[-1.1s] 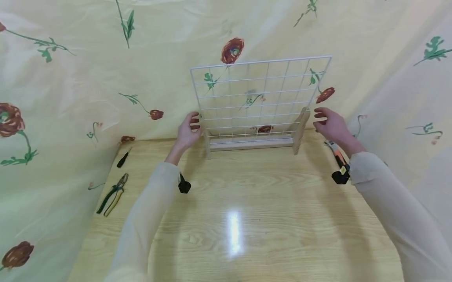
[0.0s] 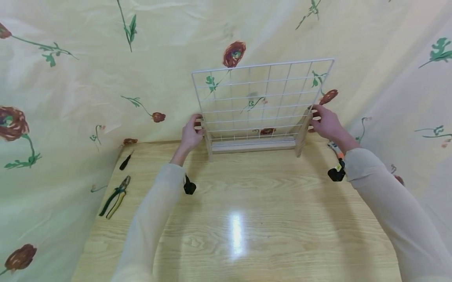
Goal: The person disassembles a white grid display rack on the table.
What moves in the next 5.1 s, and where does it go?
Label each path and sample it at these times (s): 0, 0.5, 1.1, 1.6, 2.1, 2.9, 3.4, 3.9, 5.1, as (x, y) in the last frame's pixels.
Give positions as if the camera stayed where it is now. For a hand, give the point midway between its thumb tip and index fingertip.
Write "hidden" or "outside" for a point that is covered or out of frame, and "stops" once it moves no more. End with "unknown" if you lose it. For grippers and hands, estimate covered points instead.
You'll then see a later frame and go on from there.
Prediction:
white wire grid panel: (258, 108) (257, 110) (256, 112) (254, 116) (253, 120) (249, 126) (245, 128) (242, 131) (232, 139)
wooden rack base: (254, 145) (254, 146) (253, 149) (252, 154) (251, 157) (248, 163) (244, 165) (242, 167) (234, 174)
left hand: (211, 123) (210, 126) (208, 130) (206, 135) (204, 140) (200, 148) (196, 152) (193, 155) (183, 166)
right hand: (315, 114) (315, 115) (314, 117) (314, 120) (313, 123) (311, 128) (307, 130) (304, 132) (295, 134)

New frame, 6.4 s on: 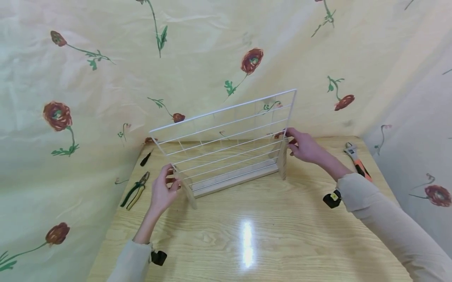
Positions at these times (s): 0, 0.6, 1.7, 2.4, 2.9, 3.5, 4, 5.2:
white wire grid panel: (231, 146) (224, 149) (212, 152) (205, 154) (200, 155) (193, 156) stops
wooden rack base: (236, 179) (230, 180) (220, 182) (215, 183) (211, 183) (206, 184) (204, 184) (203, 185)
left hand: (185, 175) (180, 178) (168, 184) (163, 187) (157, 189) (152, 191) stops
right hand: (293, 139) (286, 139) (272, 139) (265, 138) (260, 138) (254, 136) (246, 140) (198, 151)

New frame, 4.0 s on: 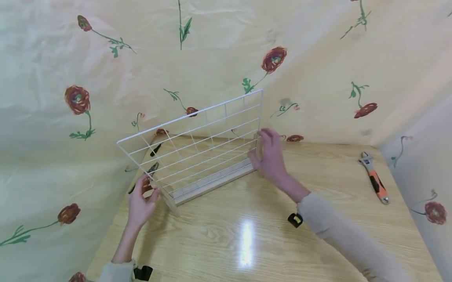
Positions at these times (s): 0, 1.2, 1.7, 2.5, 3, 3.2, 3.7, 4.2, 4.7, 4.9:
white wire grid panel: (205, 151) (206, 150) (206, 149) (203, 138) (203, 131) (202, 128) (200, 121) (197, 112) (196, 103) (197, 102)
right hand: (262, 140) (211, 147) (212, 145) (209, 137) (207, 130) (207, 128) (205, 123) (202, 117) (198, 108) (199, 107)

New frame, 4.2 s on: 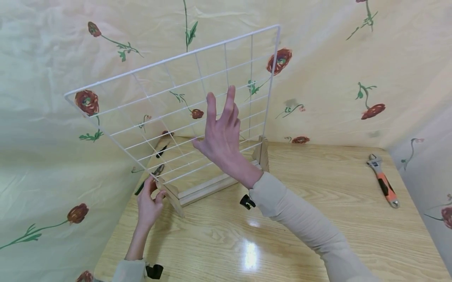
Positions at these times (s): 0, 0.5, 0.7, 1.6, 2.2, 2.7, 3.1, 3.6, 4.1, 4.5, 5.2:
white wire grid panel: (203, 114) (201, 105) (203, 104) (259, 117) (296, 136) (311, 148) (314, 149) (317, 151) stops
left hand: (168, 183) (169, 184) (169, 184) (170, 184) (170, 184) (171, 184) (170, 187) (170, 189) (169, 190) (168, 192) (168, 193)
right hand: (207, 118) (204, 110) (205, 109) (268, 117) (297, 135) (313, 144) (315, 146) (318, 149) (318, 151) stops

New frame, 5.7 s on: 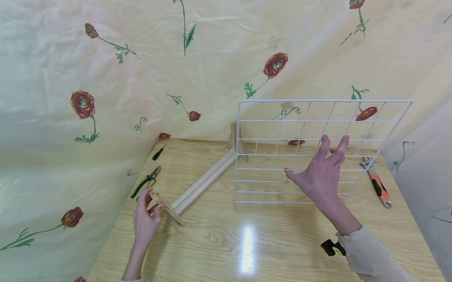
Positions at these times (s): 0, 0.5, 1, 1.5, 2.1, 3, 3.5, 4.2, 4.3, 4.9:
wooden rack base: (208, 181) (206, 180) (205, 179) (204, 178) (202, 177) (199, 176) stops
left hand: (165, 197) (165, 197) (166, 197) (167, 197) (167, 198) (168, 198) (170, 199) (172, 200) stops

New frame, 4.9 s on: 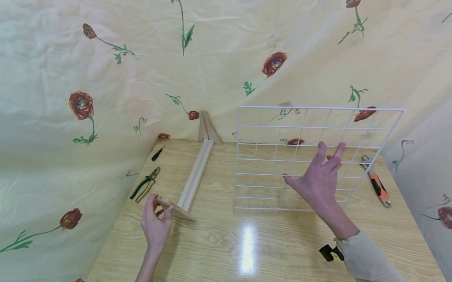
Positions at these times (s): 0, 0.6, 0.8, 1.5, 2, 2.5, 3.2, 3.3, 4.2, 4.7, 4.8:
white wire grid panel: (308, 161) (309, 163) (309, 163) (306, 163) (299, 162) (294, 166) (289, 168) (288, 168) (279, 170) (275, 172) (275, 172)
right hand: (310, 161) (311, 161) (311, 162) (309, 162) (305, 160) (301, 161) (297, 163) (296, 163) (286, 164) (282, 165) (281, 166)

